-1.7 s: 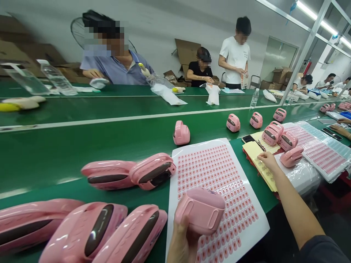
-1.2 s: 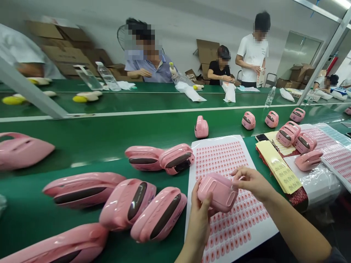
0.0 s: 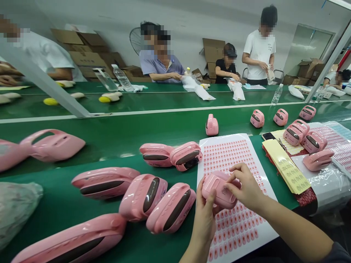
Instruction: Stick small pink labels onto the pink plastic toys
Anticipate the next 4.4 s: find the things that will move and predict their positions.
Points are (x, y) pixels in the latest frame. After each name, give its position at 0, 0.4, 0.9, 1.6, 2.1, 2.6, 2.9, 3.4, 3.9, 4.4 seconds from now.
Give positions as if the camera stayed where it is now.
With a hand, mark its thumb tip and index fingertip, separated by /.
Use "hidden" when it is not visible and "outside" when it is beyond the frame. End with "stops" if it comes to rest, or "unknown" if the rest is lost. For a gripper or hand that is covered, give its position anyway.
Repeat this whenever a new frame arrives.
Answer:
pink plastic toy with handle: (220, 190) (220, 192) (222, 199) (225, 202) (225, 202) (224, 205) stops
left hand: (214, 185)/(206, 176) (202, 188)/(210, 179) (208, 195)/(215, 184) (210, 200)/(221, 189) (211, 204)/(221, 188) (210, 207)/(222, 194) (210, 206)/(222, 192) (211, 207)/(220, 197) (209, 206)/(220, 183) (209, 204)/(218, 189)
right hand: (225, 185)/(225, 187) (256, 198)/(252, 190) (260, 233)/(250, 223) (241, 200)/(252, 180) (238, 197)/(249, 184) (240, 204)/(245, 201) (237, 200)/(245, 182) (237, 199)/(246, 185) (241, 201)/(241, 194) (232, 202)/(246, 177)

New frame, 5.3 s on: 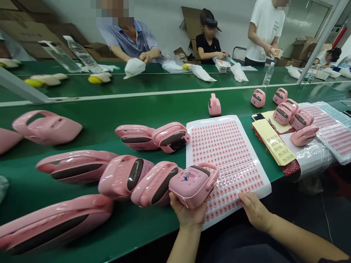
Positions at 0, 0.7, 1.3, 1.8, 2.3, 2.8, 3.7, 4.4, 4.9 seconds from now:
pink plastic toy with handle: (193, 185) (219, 200) (220, 204) (220, 203) (220, 202) (221, 200) (212, 131) (208, 99) (208, 99)
pink plastic toy with handle: (214, 106) (214, 106) (214, 106) (214, 106) (214, 106) (214, 106) (214, 106) (226, 121) (220, 142)
left hand: (169, 191)/(179, 173) (218, 218)/(203, 182) (225, 218)/(213, 186) (225, 218)/(215, 189) (225, 218)/(217, 188) (228, 227)/(217, 186) (216, 173)/(219, 165) (206, 161)/(210, 149) unknown
right hand: (245, 204)/(238, 196) (235, 185)/(236, 163) (224, 195)/(222, 167) (228, 192)/(221, 169) (226, 190)/(216, 173) (218, 177)/(212, 162) unknown

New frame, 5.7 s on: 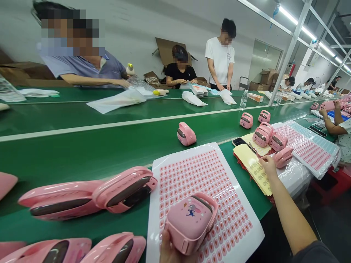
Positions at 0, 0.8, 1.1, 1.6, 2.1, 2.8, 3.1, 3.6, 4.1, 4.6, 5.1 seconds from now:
pink plastic toy with handle: (190, 222) (189, 233) (190, 232) (188, 231) (184, 236) (180, 240) (180, 239) (184, 257) (183, 259) outside outside
left hand: (178, 230)/(176, 209) (172, 236)/(170, 215) (172, 234)/(169, 216) (171, 231)/(172, 215) (162, 242)/(171, 223) (154, 250)/(168, 224) (152, 253)/(167, 224) outside/(185, 242) outside/(182, 248) outside/(181, 238) outside/(159, 250)
right hand: (260, 154)/(260, 156) (192, 225)/(197, 224) (192, 224)/(198, 225) (200, 222)/(198, 226) outside/(223, 250) outside (232, 257)/(232, 234) (205, 244)/(219, 205) (205, 243)/(218, 216) (202, 256)/(212, 247) (224, 241)/(228, 209)

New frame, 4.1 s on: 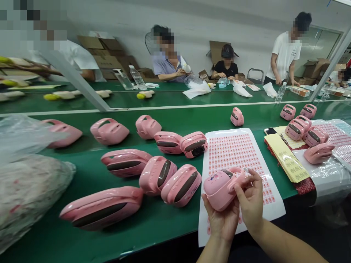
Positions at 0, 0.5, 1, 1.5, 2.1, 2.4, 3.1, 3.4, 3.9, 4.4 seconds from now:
pink plastic toy with handle: (223, 188) (221, 190) (212, 193) (210, 189) (211, 187) (212, 187) (235, 211) (235, 212) (235, 213) (236, 215)
left hand: (207, 193)/(223, 182) (206, 194)/(222, 177) (198, 201)/(209, 179) (195, 197)/(203, 178) (196, 194)/(202, 177) (196, 196)/(202, 177) (238, 234)/(232, 193) (239, 236)/(232, 194) (239, 236)/(232, 194) (241, 241)/(237, 202)
right hand: (238, 184)/(248, 171) (235, 190)/(245, 180) (249, 194)/(254, 174) (247, 220)/(239, 218) (245, 221)/(237, 214) (242, 223)/(232, 217) (244, 202)/(233, 177) (245, 205)/(232, 176) (244, 202)/(231, 178) (248, 188)/(242, 161)

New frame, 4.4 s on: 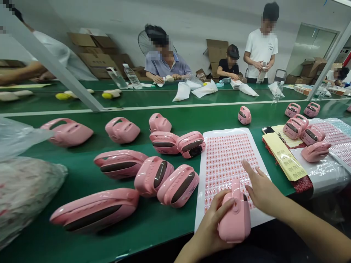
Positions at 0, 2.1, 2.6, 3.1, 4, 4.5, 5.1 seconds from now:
pink plastic toy with handle: (234, 215) (234, 117) stops
pink plastic toy with handle: (160, 123) (173, 122) (181, 157) (196, 170) (215, 186) (220, 183) (218, 185)
right hand: (246, 188)/(240, 160) (163, 114)/(158, 106) (208, 137)/(211, 113) (282, 141)/(283, 147) (274, 145)/(275, 151) (227, 177)/(230, 180) (226, 178)/(229, 181)

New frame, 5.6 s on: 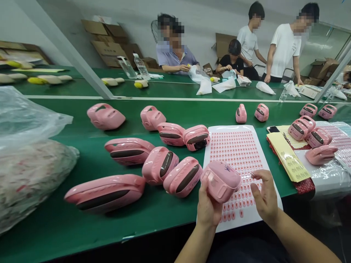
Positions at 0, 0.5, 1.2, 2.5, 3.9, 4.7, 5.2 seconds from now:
pink plastic toy with handle: (220, 180) (221, 183) (225, 189) (213, 189) (235, 215) (233, 212) (233, 212)
left hand: (206, 175)/(213, 167) (207, 181)/(212, 171) (208, 187)/(223, 179) (195, 190)/(199, 177) (231, 242)/(228, 202) (233, 237)/(226, 193) (229, 229)/(229, 194)
right hand: (250, 187)/(249, 179) (245, 215)/(241, 202) (239, 188)/(251, 170) (236, 219)/(232, 207) (240, 204)/(240, 186) (243, 203)/(242, 183) (243, 205)/(238, 184)

